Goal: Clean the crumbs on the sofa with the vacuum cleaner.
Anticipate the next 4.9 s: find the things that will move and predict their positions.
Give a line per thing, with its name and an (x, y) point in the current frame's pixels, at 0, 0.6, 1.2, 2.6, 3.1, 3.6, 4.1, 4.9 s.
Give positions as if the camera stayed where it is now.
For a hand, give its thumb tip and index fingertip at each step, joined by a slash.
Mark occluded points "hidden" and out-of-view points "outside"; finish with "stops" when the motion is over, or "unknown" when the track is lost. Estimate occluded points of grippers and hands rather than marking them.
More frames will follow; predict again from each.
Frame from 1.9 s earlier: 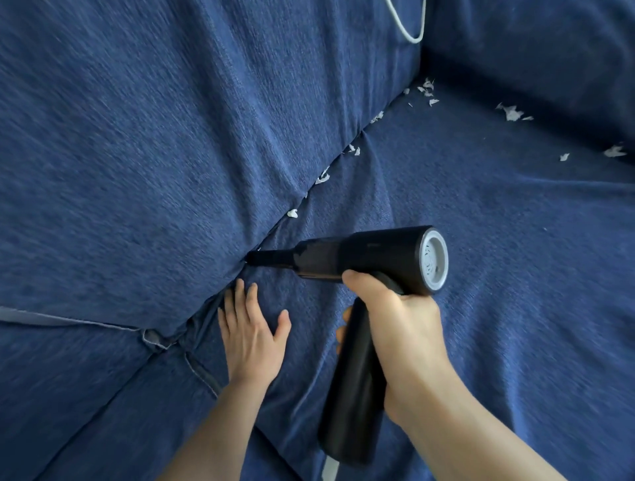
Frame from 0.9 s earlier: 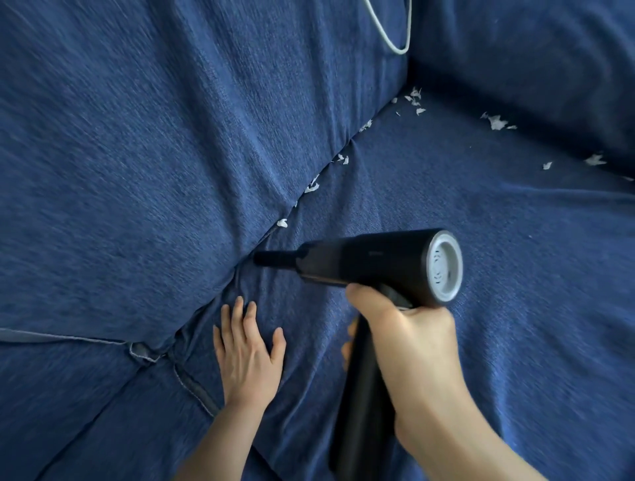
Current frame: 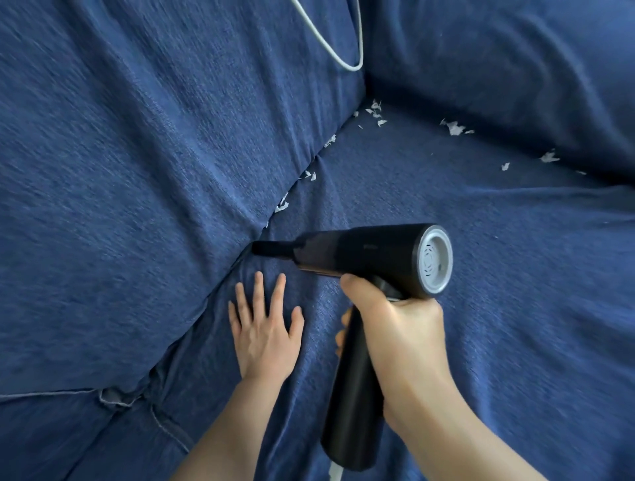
black handheld vacuum cleaner: (375, 260) (399, 224) (388, 224) (452, 158) (490, 147) (465, 143) (456, 152) (492, 120)
left hand: (296, 310)/(277, 279) (307, 282)/(290, 252) (315, 284)/(304, 268) (342, 259)/(328, 231) (347, 253)/(330, 227) (382, 210)/(358, 196) (382, 199)/(354, 200) (375, 214)/(354, 202)
right hand: (339, 280)/(341, 295) (362, 241)/(363, 254) (362, 244)/(361, 264) (416, 180)/(424, 185) (452, 167)/(451, 180) (434, 167)/(428, 180) (431, 175)/(428, 196) (453, 140)/(453, 147)

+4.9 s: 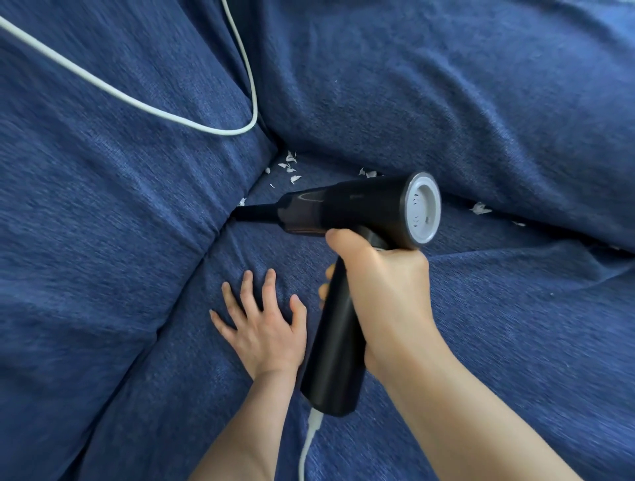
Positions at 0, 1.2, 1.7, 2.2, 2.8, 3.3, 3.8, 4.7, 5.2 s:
black handheld vacuum cleaner: (364, 210) (340, 205) (344, 209) (392, 169) (396, 145) (386, 152) (370, 200) (427, 242) (481, 286)
left hand: (289, 295)/(270, 277) (279, 289)/(267, 273) (285, 292)/(269, 276) (289, 298)/(268, 276) (289, 298)/(267, 276) (291, 299)/(269, 272) (292, 299)/(268, 272) (291, 292)/(266, 266) (426, 314)/(382, 272)
right hand: (323, 236)/(318, 252) (303, 226)/(299, 242) (309, 231)/(305, 247) (356, 195)/(354, 217) (370, 175)/(373, 202) (376, 187)/(400, 201) (377, 248)/(405, 249) (463, 281)/(488, 247) (517, 334)/(563, 302)

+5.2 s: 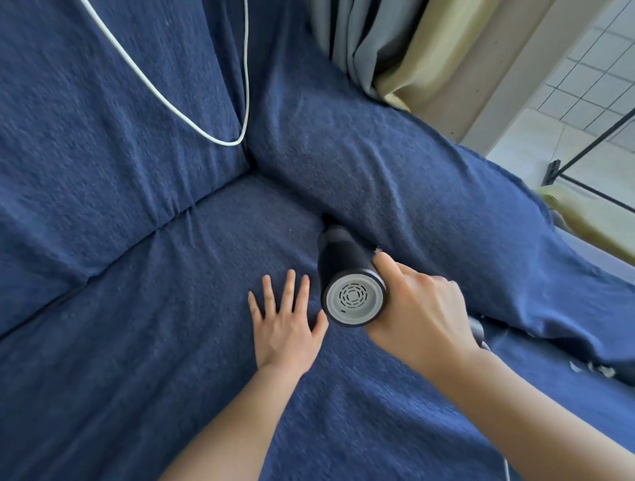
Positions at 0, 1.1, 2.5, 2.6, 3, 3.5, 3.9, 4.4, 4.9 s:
black handheld vacuum cleaner: (347, 270) (411, 326) (436, 339) (441, 347) (426, 337) (451, 363) (537, 437) (526, 422) (527, 418)
left hand: (323, 312)/(302, 278) (318, 317)/(309, 283) (335, 336)/(320, 304) (335, 335)/(320, 303) (334, 343)/(326, 294) (337, 336)/(326, 301) (410, 407)/(412, 354) (423, 417)/(396, 371) (420, 421)/(408, 366)
right hand: (362, 306)/(381, 280) (442, 373)/(460, 353) (465, 389)/(490, 368) (472, 399)/(497, 379) (455, 380)/(478, 363) (489, 422)/(510, 403) outside outside/(597, 466) outside/(607, 467)

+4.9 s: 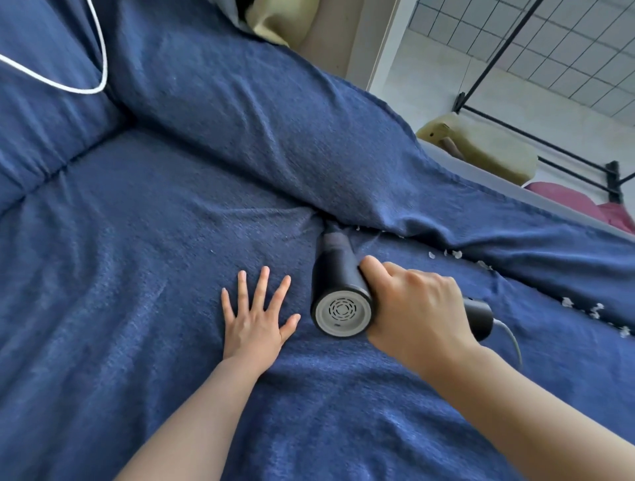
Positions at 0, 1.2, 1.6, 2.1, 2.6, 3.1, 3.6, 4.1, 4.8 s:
black handheld vacuum cleaner: (340, 278) (407, 327) (402, 330) (408, 349) (449, 335) (469, 336) (459, 323) (511, 349) (541, 352)
left hand: (297, 313)/(284, 273) (349, 303)/(338, 266) (343, 309)/(329, 278) (337, 319)/(322, 294) (353, 306)/(339, 273) (409, 301)/(388, 263) (402, 306)/(383, 274) (430, 305)/(408, 271) (423, 310)/(417, 280)
right hand: (381, 321)/(383, 294) (443, 358)/(452, 338) (431, 358)/(443, 340) (439, 366)/(448, 351) (475, 360)/(489, 344) (495, 357)/(508, 346) (484, 353)/(497, 335) (539, 382)/(557, 367) (568, 392)/(585, 369)

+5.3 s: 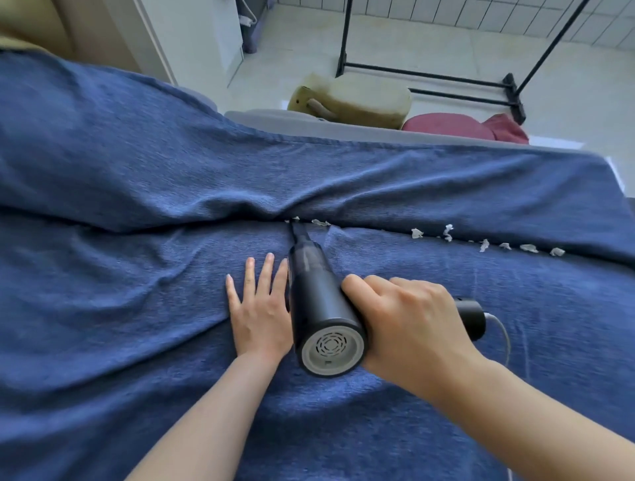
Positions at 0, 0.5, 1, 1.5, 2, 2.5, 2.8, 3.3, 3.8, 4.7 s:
black handheld vacuum cleaner: (321, 300) (319, 288) (319, 272) (351, 285) (406, 290) (450, 296) (485, 292) (484, 278) (503, 281) (570, 298)
left hand: (283, 306)/(280, 269) (280, 310)/(276, 275) (291, 313)/(280, 280) (290, 300)/(284, 277) (338, 301)/(333, 271) (360, 301)/(348, 284) (395, 291)/(385, 244) (402, 301)/(380, 272) (401, 291)/(381, 263) (416, 280)/(392, 252)
right hand: (363, 333)/(366, 307) (356, 322)/(361, 291) (356, 315)/(364, 280) (387, 328)/(399, 298) (448, 343)/(460, 315) (486, 349)/(512, 318) (519, 336)/(543, 308) (520, 320)/(547, 283) (541, 329)/(563, 292) (607, 345)/outside

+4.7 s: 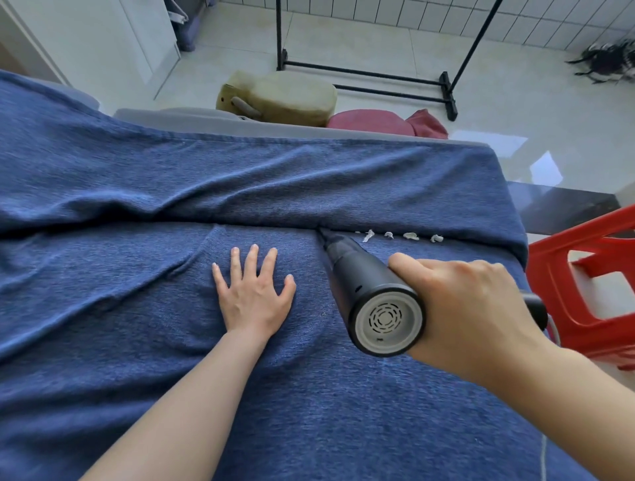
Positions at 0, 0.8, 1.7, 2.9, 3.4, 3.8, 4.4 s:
black handheld vacuum cleaner: (369, 282) (410, 279) (437, 285) (506, 286) (508, 288) (511, 293) (552, 298)
left hand: (288, 273)/(271, 247) (355, 306)/(336, 268) (353, 304)/(334, 271) (390, 291)/(378, 255) (403, 295)/(397, 255) (403, 295)/(397, 257) (404, 290)/(393, 259)
right hand: (397, 324)/(416, 299) (439, 310)/(459, 290) (469, 327)/(493, 295) (548, 324)/(559, 303) (543, 335)/(568, 308) (547, 340)/(571, 312) (592, 346)/(619, 319)

